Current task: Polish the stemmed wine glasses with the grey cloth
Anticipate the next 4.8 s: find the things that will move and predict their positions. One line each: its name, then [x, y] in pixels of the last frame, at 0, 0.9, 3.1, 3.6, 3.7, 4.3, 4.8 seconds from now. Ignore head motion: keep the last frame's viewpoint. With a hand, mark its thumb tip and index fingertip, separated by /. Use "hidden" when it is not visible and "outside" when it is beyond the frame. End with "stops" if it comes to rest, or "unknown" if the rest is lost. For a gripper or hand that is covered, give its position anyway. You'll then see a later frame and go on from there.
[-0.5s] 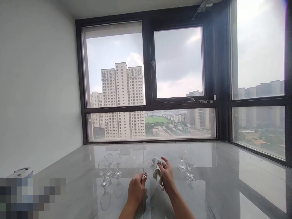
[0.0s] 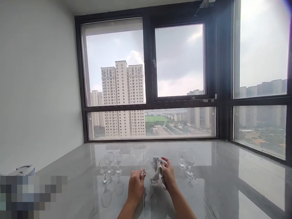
grey cloth: [158, 172] [152, 184] [152, 184] [152, 184] [152, 184] [148, 172] [147, 173]
stemmed wine glass: [151, 170] [181, 169] [197, 176] stops
stemmed wine glass: [104, 170] [104, 170] [104, 170] [104, 170] [104, 170] [104, 170] [129, 173]
right hand: [159, 163]/[160, 159] [182, 172]/[196, 160] [156, 170]/[157, 161] [156, 171]/[158, 164] [154, 173]/[156, 166] [155, 180]/[151, 169] [154, 178]/[151, 166]

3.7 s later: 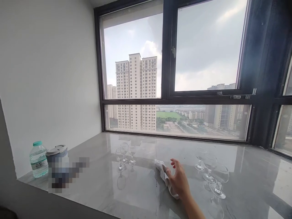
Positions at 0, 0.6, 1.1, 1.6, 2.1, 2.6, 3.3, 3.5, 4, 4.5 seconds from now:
grey cloth: [164, 176] [161, 166] [161, 166] [155, 164] [155, 170] [163, 162] [162, 168] [162, 167] [162, 168] [163, 172]
stemmed wine glass: [120, 159] [120, 159] [144, 164] [152, 165] [152, 166] [156, 171] [154, 169] [155, 170] [153, 169] [153, 165]
right hand: [168, 168]/[170, 161] [168, 175]/[165, 163] [168, 172]/[165, 161] [159, 169]/[156, 158] [160, 163]/[163, 157] [162, 161]/[166, 155] [162, 172]/[160, 158] [163, 169]/[164, 155] [161, 166]/[163, 157] [165, 164]/[168, 158]

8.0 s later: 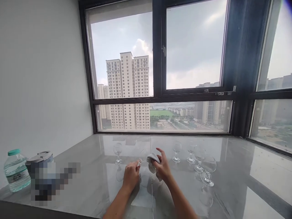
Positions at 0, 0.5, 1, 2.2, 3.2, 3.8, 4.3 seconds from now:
grey cloth: [153, 162] [159, 157] [162, 161] [152, 169] [147, 175] [159, 180] [159, 180]
stemmed wine glass: [146, 160] [150, 164] [146, 165] [149, 170] [145, 164] [174, 156] [176, 153]
left hand: [138, 167]/[140, 163] [144, 169]/[144, 176] [142, 170]/[141, 176] [144, 172]/[142, 178] [139, 168]/[142, 170] [130, 164]/[132, 160] [120, 159]/[110, 156]
right hand: [153, 163]/[155, 151] [159, 158]/[162, 149] [166, 156]/[161, 153] [156, 167]/[153, 156] [148, 162]/[153, 154] [170, 152]/[184, 148] [171, 152]/[179, 147]

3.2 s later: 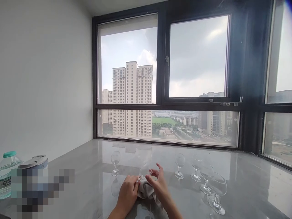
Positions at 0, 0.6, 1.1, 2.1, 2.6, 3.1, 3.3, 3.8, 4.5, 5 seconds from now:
grey cloth: [146, 189] [160, 195] [160, 195] [154, 180] [158, 175] [155, 173] [156, 178] [158, 181] [148, 191] [148, 191]
stemmed wine glass: [145, 175] [177, 168] [180, 165] [180, 175] stops
stemmed wine glass: [115, 162] [115, 162] [116, 160] [140, 174] [144, 172] [143, 173] [145, 175] [148, 176] [149, 173] [151, 172]
left hand: [139, 179]/[142, 181] [129, 173]/[131, 169] [119, 167]/[109, 163] [131, 175]/[137, 170] [136, 177]/[142, 169] [135, 175]/[141, 169] [135, 177]/[142, 169] [143, 181]/[145, 175] [143, 177]/[146, 177] [90, 169]/[89, 160]
right hand: [148, 173]/[155, 163] [173, 164]/[189, 160] [174, 163]/[184, 157] [153, 178]/[154, 164] [161, 166]/[163, 161] [157, 176]/[158, 162] [154, 178]/[155, 164] [154, 173]/[156, 163] [145, 176]/[153, 163] [152, 169]/[162, 160]

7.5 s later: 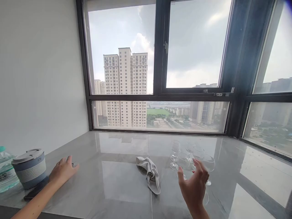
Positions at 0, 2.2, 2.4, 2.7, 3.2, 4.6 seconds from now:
grey cloth: [150, 173] [238, 191] [239, 190] [238, 191] [236, 191] hidden
stemmed wine glass: [175, 158] [175, 158] [175, 158] [140, 156] [126, 155] [125, 153]
stemmed wine glass: [186, 168] [126, 145] stops
left hand: [77, 162]/[71, 156] [174, 166]/[168, 158] [178, 163]/[177, 164] [140, 161]/[140, 165] [133, 169]/[130, 171] [149, 188]/[146, 192]
right hand: [179, 166]/[192, 159] [245, 202]/[247, 195] [247, 203]/[247, 194] unknown

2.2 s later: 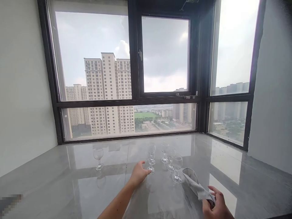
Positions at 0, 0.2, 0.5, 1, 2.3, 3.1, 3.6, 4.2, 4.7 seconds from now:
stemmed wine glass: [177, 168] [177, 168] [177, 168] [177, 168] [177, 168] [165, 168] [108, 159] [112, 158] [112, 158]
stemmed wine glass: [151, 162] [151, 162] [114, 168] [96, 170] [95, 167] stops
stemmed wine glass: [171, 160] [171, 160] [171, 160] [171, 160] [171, 160] [171, 160] [171, 160] [170, 159] [142, 165]
left hand: [150, 171]/[146, 164] [155, 168]/[153, 169] [115, 173]/[115, 178] [105, 184]/[102, 188] [120, 205]/[117, 209] [163, 175]/[163, 177] [112, 164]/[112, 167] [169, 167]/[166, 161] [143, 170]/[143, 173]

